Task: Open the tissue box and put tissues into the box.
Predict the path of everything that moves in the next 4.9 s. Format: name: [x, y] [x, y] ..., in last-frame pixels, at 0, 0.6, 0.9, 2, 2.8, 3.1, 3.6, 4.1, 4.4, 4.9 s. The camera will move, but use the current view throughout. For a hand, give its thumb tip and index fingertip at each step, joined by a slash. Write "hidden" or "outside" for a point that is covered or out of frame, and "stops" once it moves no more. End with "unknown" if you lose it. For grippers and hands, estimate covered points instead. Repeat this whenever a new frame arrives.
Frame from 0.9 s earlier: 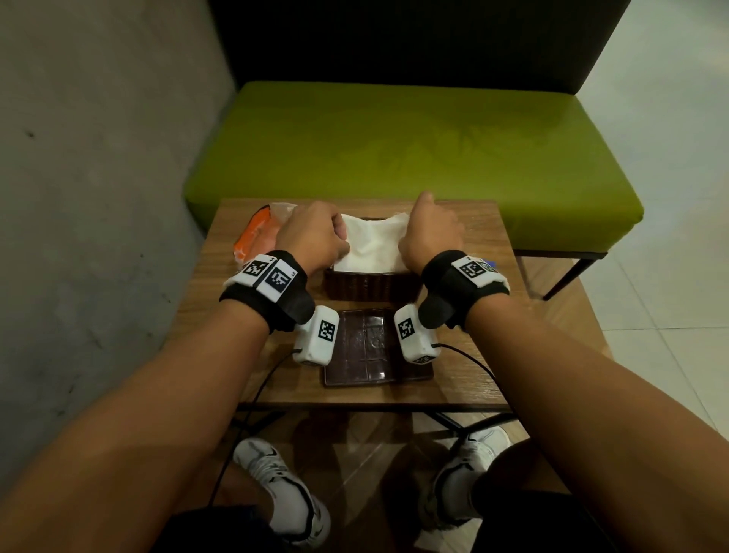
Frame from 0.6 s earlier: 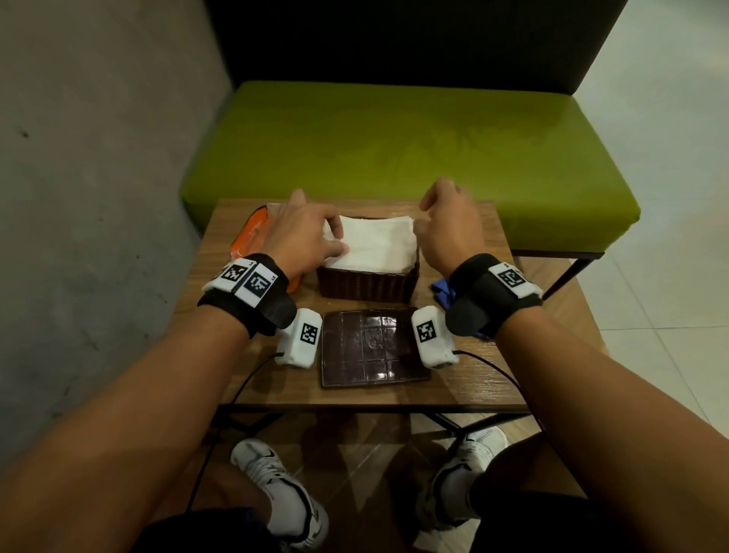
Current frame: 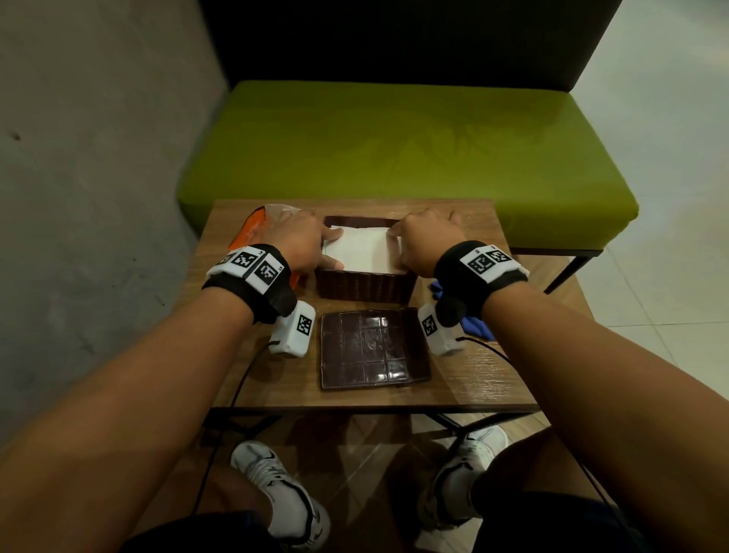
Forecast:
brown woven tissue box: [366, 277] [366, 277] [366, 277] [366, 277] [366, 277] [366, 277] [366, 277] [366, 277] [365, 273] [365, 226]
flat brown tissue box lid: [374, 348] [374, 348] [374, 348] [374, 348] [370, 346] [371, 328] [370, 238] [367, 241] [366, 241] [365, 253]
left hand: [344, 264]/[339, 226] [342, 270]/[338, 238] [343, 268]/[338, 240] [345, 262]/[347, 250] [327, 340]/[318, 334] [319, 325]/[313, 308] [325, 240]/[322, 226] [323, 243]/[320, 234] [323, 245]/[317, 242] [310, 226]/[314, 230]
right hand: [408, 251]/[400, 253] [394, 258]/[391, 251] [392, 260]/[383, 250] [390, 250]/[376, 248] [424, 341]/[423, 339] [433, 339]/[434, 335] [416, 237]/[418, 242] [413, 239]/[420, 241] [412, 242]/[415, 236] [423, 228]/[415, 237]

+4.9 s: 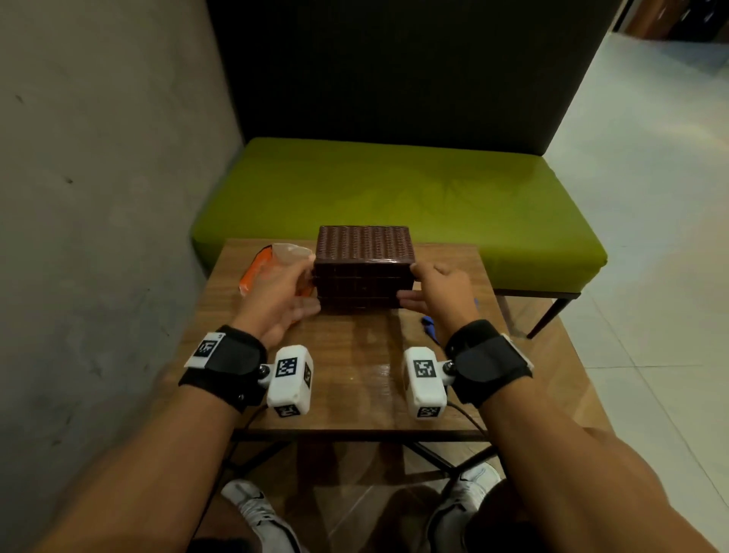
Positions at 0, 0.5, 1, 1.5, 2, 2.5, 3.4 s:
stack of white tissues: hidden [368, 262] [365, 286] [363, 285] [352, 286] [366, 282] [374, 275]
brown woven tissue box: [364, 262] [367, 293] stops
left hand: [316, 262]/[319, 265] [324, 327]/[323, 306] [341, 331]/[323, 301] [353, 335]/[325, 259] [355, 332]/[333, 260] [356, 332]/[334, 260] [356, 329]/[328, 259]
right hand: [414, 266]/[407, 273] [410, 327]/[413, 313] [410, 328]/[404, 318] [385, 274]/[382, 274] [362, 281]/[363, 284] [370, 269]/[369, 266] [412, 244]/[403, 249]

